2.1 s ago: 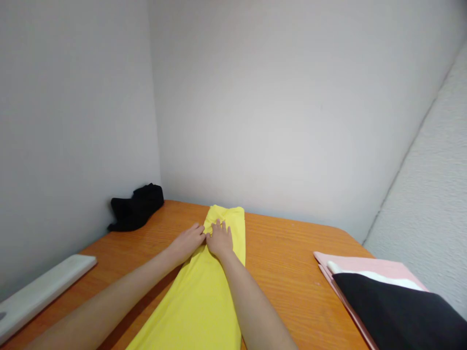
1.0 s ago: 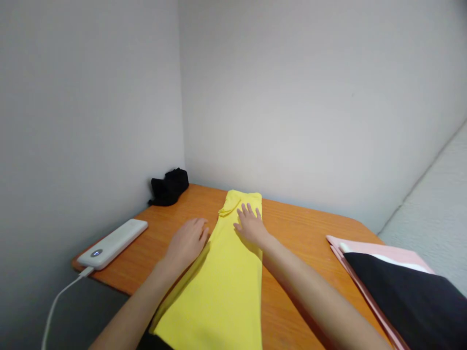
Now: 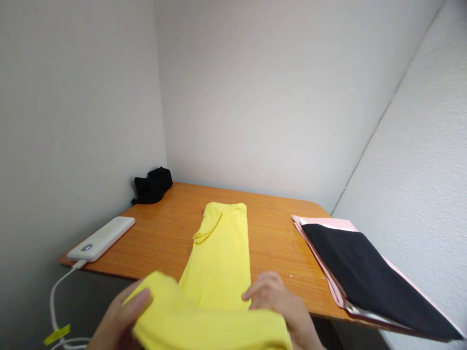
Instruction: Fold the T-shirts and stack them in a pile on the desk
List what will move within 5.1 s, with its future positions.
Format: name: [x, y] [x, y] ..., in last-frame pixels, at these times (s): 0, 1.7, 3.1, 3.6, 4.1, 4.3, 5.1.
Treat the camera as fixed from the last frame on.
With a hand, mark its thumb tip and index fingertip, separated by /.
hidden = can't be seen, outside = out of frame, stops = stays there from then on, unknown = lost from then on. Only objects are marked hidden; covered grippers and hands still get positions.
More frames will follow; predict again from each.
yellow T-shirt: [219, 282] [298, 254] [358, 257] stops
black T-shirt with heart print: [153, 186] [153, 186] [153, 186] [153, 186] [239, 225] [245, 266] [241, 275]
right hand: [256, 305]/[244, 305] [361, 265]/[366, 256] [354, 251]/[354, 229] unknown

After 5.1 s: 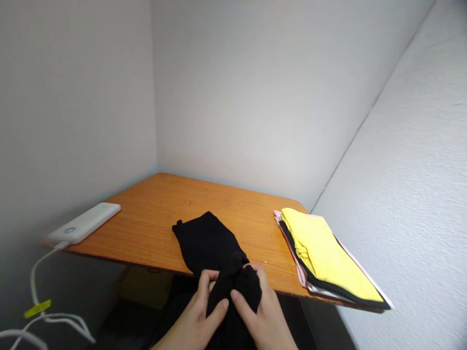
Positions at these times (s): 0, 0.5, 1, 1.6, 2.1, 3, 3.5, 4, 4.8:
black T-shirt with heart print: [219, 258] [228, 267] [224, 236] [215, 208] [210, 230] [209, 223] [211, 241] [185, 242] [205, 243]
left hand: [224, 291]/[224, 273] [115, 238]/[128, 213] [153, 143]/[153, 124] [195, 217]/[191, 205] [195, 200]/[195, 197] [256, 269]/[252, 247] [253, 274]/[251, 271] [146, 247]/[143, 246] [162, 211]/[159, 211]
right hand: [238, 295]/[243, 271] [329, 289]/[318, 269] unknown

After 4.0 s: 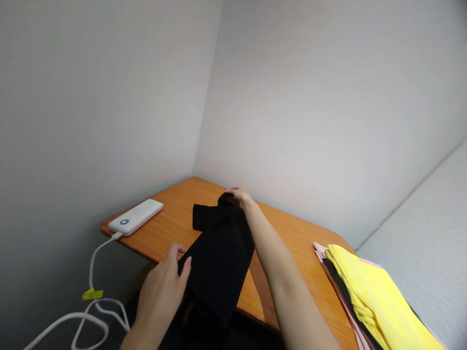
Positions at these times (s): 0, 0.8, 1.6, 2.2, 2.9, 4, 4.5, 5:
black T-shirt with heart print: [219, 258] [240, 265] [239, 266] [248, 257] [246, 276] [250, 275] [450, 303] [417, 327]
left hand: [191, 258]/[187, 256] [202, 219]/[199, 218] [212, 210]/[207, 212] [250, 252]/[249, 235] [209, 298]/[242, 265] [246, 254]/[235, 252] [415, 272]/[390, 257] [265, 261]/[258, 251]
right hand: [228, 190]/[229, 190] [224, 228]/[230, 213] [219, 240]/[230, 218] [220, 336]/[204, 302] [296, 347]/[264, 295] [283, 279]/[286, 273] outside outside

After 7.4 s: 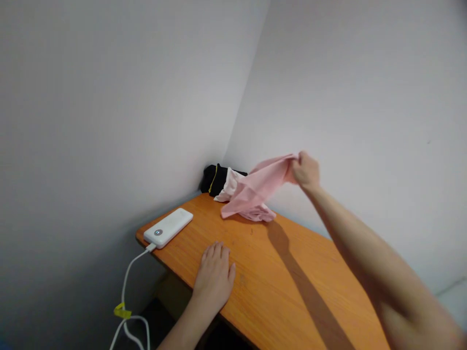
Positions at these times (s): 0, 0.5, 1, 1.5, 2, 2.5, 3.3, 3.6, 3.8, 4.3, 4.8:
pink T-shirt: [257, 190] outside hidden outside outside outside hidden hidden hidden outside [312, 300]
left hand: [231, 265]/[229, 254] [236, 264]/[231, 257] [327, 332]/[332, 337] outside outside unknown
right hand: [297, 162]/[295, 164] outside unknown

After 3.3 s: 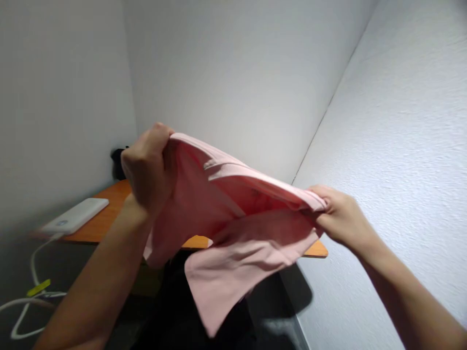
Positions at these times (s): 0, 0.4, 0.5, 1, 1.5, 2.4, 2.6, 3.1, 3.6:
pink T-shirt: [233, 228] [226, 216] [244, 226] [240, 203] [223, 219] [226, 230] [221, 228] [220, 235] [220, 235]
left hand: [171, 138]/[174, 144] [109, 74]/[98, 81] [100, 71]/[91, 84] [196, 123]/[186, 122] [172, 181]/[172, 177] [190, 194]/[189, 188] [183, 192]/[182, 186] [187, 190]/[188, 184] [210, 213]/[208, 202]
right hand: [312, 211]/[300, 204] [349, 182]/[340, 183] unknown

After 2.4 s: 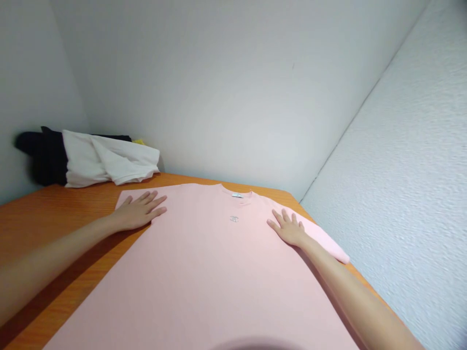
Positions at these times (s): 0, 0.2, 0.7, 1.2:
pink T-shirt: [223, 262] [215, 256] [213, 265] [213, 265]
left hand: [164, 209]/[166, 197] [153, 206]/[154, 194] [156, 204]/[160, 192] [191, 253]/[191, 227]
right hand: [268, 221]/[273, 211] [257, 208]/[260, 199] [267, 212]/[271, 203] [305, 277]/[303, 250]

